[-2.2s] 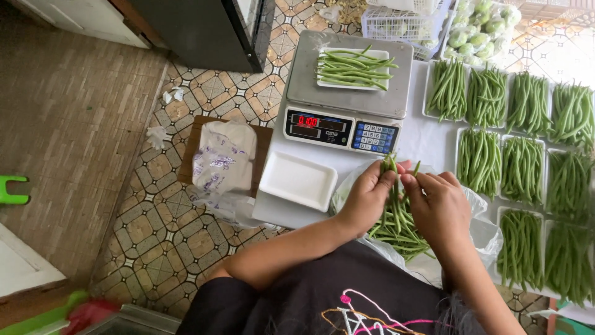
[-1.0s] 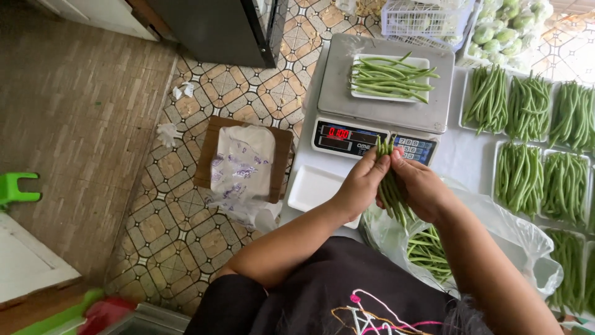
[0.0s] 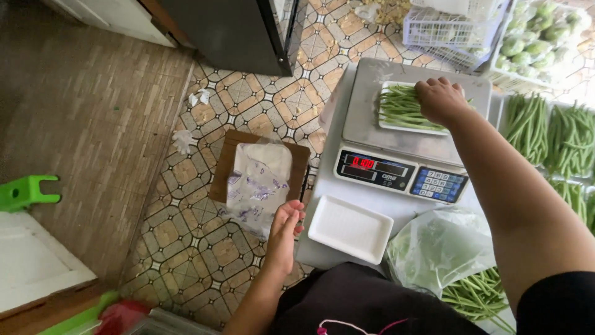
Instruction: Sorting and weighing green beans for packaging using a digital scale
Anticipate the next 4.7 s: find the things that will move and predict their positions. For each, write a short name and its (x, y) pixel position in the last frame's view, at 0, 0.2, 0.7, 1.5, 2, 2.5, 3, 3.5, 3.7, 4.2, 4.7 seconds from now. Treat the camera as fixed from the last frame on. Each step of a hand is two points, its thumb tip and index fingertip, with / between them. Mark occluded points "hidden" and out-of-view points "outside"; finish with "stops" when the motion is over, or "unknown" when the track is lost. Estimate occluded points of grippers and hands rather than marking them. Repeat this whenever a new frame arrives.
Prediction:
bunch of green beans: hidden hidden hidden hidden hidden hidden hidden hidden hidden (470, 269) (521, 309)
clear plastic bag of green beans: (456, 265) (456, 265) (456, 265) (456, 265) (481, 281) (474, 280) (470, 279) (460, 266) (471, 273) (478, 279) (504, 293)
left hand: (297, 212)/(299, 203) (292, 216)/(293, 209) (309, 218)/(313, 213) (438, 265)/(440, 253) (448, 264)/(486, 257) (452, 270)/(484, 280) (456, 267)/(487, 256) (453, 249)/(480, 232) (468, 259)/(498, 246) (473, 263)/(500, 274) (461, 253)/(498, 244)
right hand: (420, 101)/(419, 97) (416, 106)/(414, 96) (450, 104)/(448, 85) outside (557, 320)/(554, 304) (477, 267)/(485, 263) (462, 261)/(471, 254) (466, 255)/(479, 247) (461, 268)/(474, 254) (457, 271)/(469, 266) outside/(525, 318)

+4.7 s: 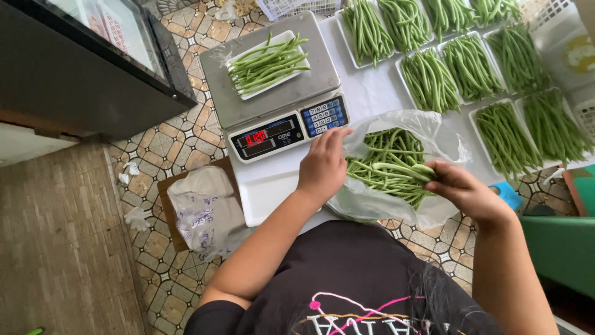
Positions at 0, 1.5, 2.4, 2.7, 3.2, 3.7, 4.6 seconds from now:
bunch of green beans: (409, 171) (380, 167) (434, 163) (433, 153) (532, 123) (444, 140) (451, 131)
clear plastic bag of green beans: (398, 167) (394, 181) stops
left hand: (336, 158)/(350, 133) (374, 151)/(387, 143) (349, 129)/(371, 122) (366, 140)/(385, 145) (374, 143)/(394, 154) (415, 168)/(416, 181) (390, 152)/(396, 158)
right hand: (426, 186)/(415, 176) (399, 182)/(384, 171) (430, 149)/(422, 154) (433, 143)/(423, 150) (550, 112)/(531, 116) (469, 113)/(456, 117) (469, 113)/(457, 119)

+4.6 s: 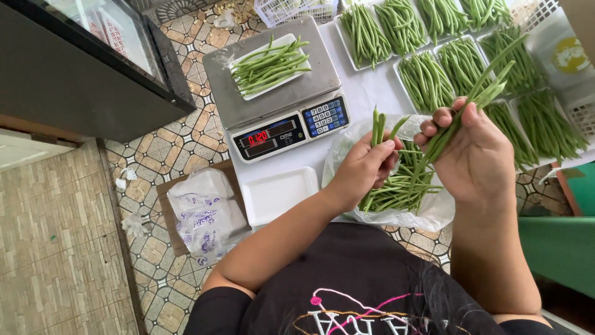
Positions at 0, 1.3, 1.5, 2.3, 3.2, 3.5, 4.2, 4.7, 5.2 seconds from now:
bunch of green beans: (452, 123) (362, 153) (360, 153) (352, 158) (357, 163) (348, 156) (349, 158) (311, 148) (307, 153)
left hand: (393, 144)/(399, 150) (371, 139)/(383, 124) (368, 139)/(378, 134) (355, 132)/(365, 133) (363, 134)/(374, 134) (349, 126)/(357, 130) (353, 130)/(360, 133) (311, 125)/(322, 124) (319, 139)/(329, 139)
right hand: (469, 105)/(458, 111) (418, 139)/(411, 137) (410, 140)/(402, 140) (396, 146)/(393, 145) (371, 153)/(361, 155) (384, 145)/(383, 131) (366, 143)/(364, 150) (332, 140)/(318, 143) (312, 118)/(306, 115)

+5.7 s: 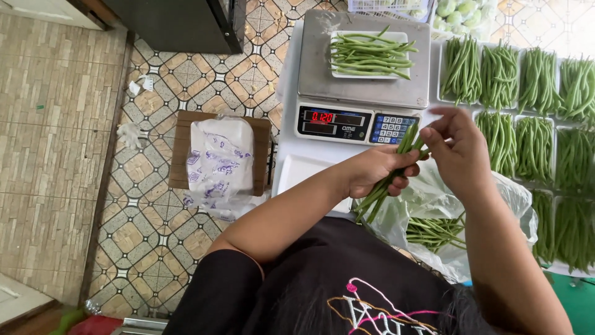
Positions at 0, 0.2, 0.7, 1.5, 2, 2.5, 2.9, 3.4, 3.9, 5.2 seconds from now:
bunch of green beans: (392, 173) (371, 192) (356, 203) (380, 179) (383, 163) (378, 178) (377, 172) (372, 163) (365, 92) (379, 44)
left hand: (419, 152)/(422, 158) (410, 174)/(407, 160) (387, 206)/(386, 206) (370, 174)/(372, 154) (351, 104)/(371, 94) (368, 117)/(382, 116) (382, 142)/(393, 139) (372, 135)/(382, 142) (331, 115)/(322, 102) (382, 80)/(376, 22)
right hand: (423, 132)/(427, 119) (413, 185)/(392, 152) (398, 192)/(378, 165) (372, 190)/(363, 161) (366, 166)/(370, 181) (361, 167)/(360, 181) (361, 164)/(365, 179) (363, 162)/(361, 167) (369, 101)/(374, 95) (374, 58)/(382, 27)

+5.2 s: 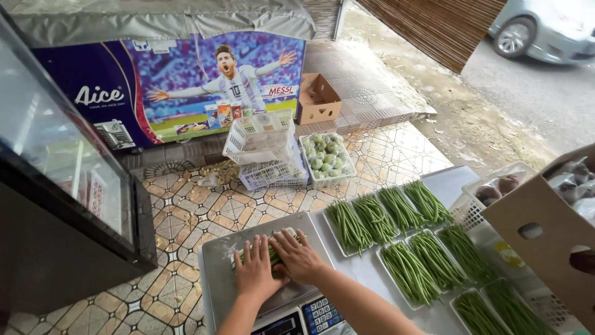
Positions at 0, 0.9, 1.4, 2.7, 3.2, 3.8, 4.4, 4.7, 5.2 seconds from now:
bunch of green beans: (271, 253) (285, 263) hidden hidden hidden hidden hidden hidden hidden
left hand: (289, 276)/(262, 236) (290, 286)/(266, 252) outside outside outside outside outside outside outside
right hand: (272, 267)/(268, 239) (410, 328)/(387, 287) outside outside outside outside outside outside outside

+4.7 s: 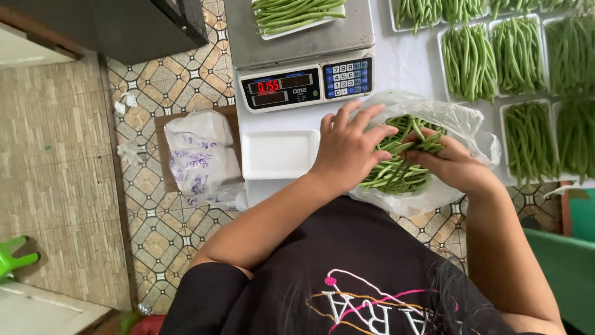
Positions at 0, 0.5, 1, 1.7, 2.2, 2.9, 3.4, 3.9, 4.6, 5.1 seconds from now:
bunch of green beans: (416, 144) (426, 144) (422, 142) (430, 137) (425, 136) (430, 145) (404, 130) (346, 119) (383, 136) (379, 143)
left hand: (387, 153)/(393, 131) (423, 151)/(411, 106) (406, 126)/(399, 121) (388, 123)/(394, 121) (401, 130)/(406, 125) (377, 120)/(389, 123) (418, 120)/(411, 108) (353, 101)/(370, 106) (408, 125)/(407, 128) (388, 124)/(399, 130)
right hand: (410, 154)/(404, 145) (416, 148)/(408, 143) (407, 132)/(400, 131) (406, 143)/(406, 132) (405, 134)/(406, 134) (420, 132)/(405, 137) (406, 143)/(404, 151) (421, 138)/(407, 139) (414, 159)/(399, 155) (402, 160)/(397, 154)

